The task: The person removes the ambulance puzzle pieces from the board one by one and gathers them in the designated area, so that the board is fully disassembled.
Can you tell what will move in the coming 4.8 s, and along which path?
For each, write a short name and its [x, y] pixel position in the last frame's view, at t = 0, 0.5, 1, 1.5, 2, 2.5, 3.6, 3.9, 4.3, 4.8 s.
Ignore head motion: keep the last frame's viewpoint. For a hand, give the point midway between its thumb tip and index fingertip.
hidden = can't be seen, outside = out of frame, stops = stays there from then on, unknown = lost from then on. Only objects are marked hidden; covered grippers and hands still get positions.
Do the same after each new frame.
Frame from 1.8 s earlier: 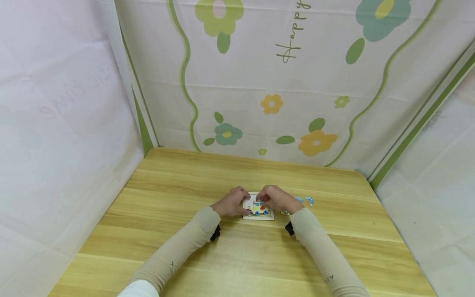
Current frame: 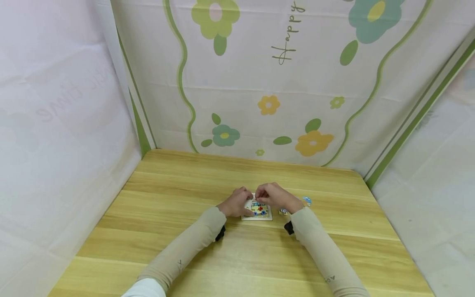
yellow puzzle piece with blue window and tabs: [256, 205] [257, 206] [263, 205] [288, 206] [299, 207] [297, 212] stops
right hand: [257, 202] [257, 202] [265, 201] [291, 202] [303, 202] [299, 207] [292, 204] [281, 202] [267, 203] [264, 206]

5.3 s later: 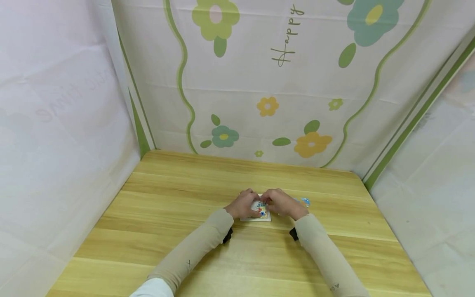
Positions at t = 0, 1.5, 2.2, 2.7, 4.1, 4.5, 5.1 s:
puzzle piece with blue window and red mark: [262, 206] [274, 205] [307, 205] [307, 212] hidden [308, 214] [308, 214]
left hand: [261, 210] [261, 209] [261, 209] [261, 209] [251, 210] [248, 214] [248, 214]
right hand: [263, 207] [275, 204] [310, 206] [310, 212] [276, 209] [256, 211] [248, 215]

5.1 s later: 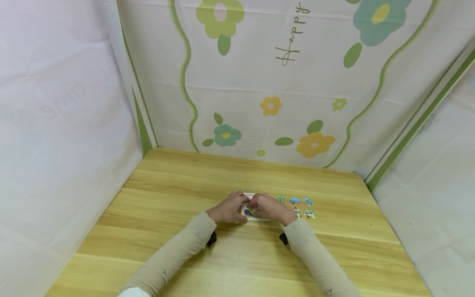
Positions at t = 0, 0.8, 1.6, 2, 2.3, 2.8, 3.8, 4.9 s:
corner puzzle piece with dark blue bumper: [248, 213] [248, 212] [250, 213] [255, 210] [271, 210] [288, 219] [286, 224] [286, 225]
right hand: [250, 214] [250, 213] [249, 210] [257, 208] [273, 208] [291, 217] [288, 221] [262, 214]

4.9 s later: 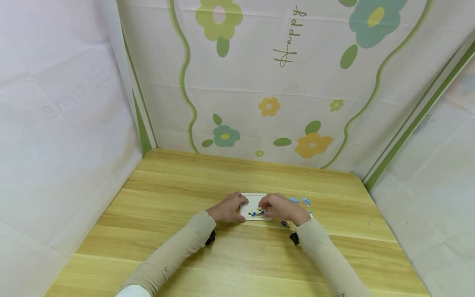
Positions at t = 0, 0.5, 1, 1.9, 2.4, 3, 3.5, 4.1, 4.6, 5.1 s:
wide yellow edge puzzle piece with blue wheel: [255, 214] [255, 214] [255, 213] [255, 213] [257, 213] [279, 213] [299, 217] [298, 225] stops
right hand: [261, 214] [259, 216] [259, 216] [259, 213] [260, 213] [284, 213] [305, 218] [303, 223] [302, 223] [293, 216]

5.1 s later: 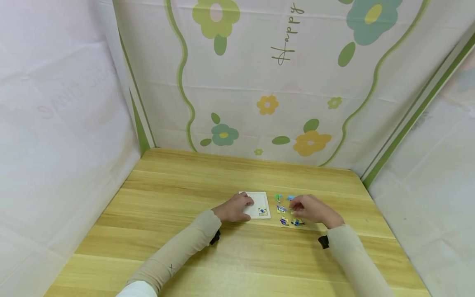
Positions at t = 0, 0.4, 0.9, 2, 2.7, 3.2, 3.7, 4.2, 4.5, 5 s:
corner puzzle piece with blue wheel: [263, 212] [263, 212] [262, 212] [262, 210] [275, 209] [298, 212] [313, 218] [313, 222] stops
right hand: [292, 214] [273, 209] [262, 210] [264, 209] [276, 208] [300, 210] [316, 217] [315, 220] [313, 220] [308, 213]

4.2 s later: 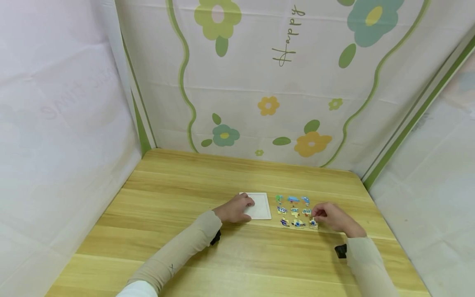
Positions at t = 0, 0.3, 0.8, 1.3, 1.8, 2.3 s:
left hand: [253, 213] [253, 214] [253, 212] [243, 204] [228, 209] [224, 209]
right hand: [315, 221] [313, 221] [309, 214] [297, 207] [292, 211] [290, 211]

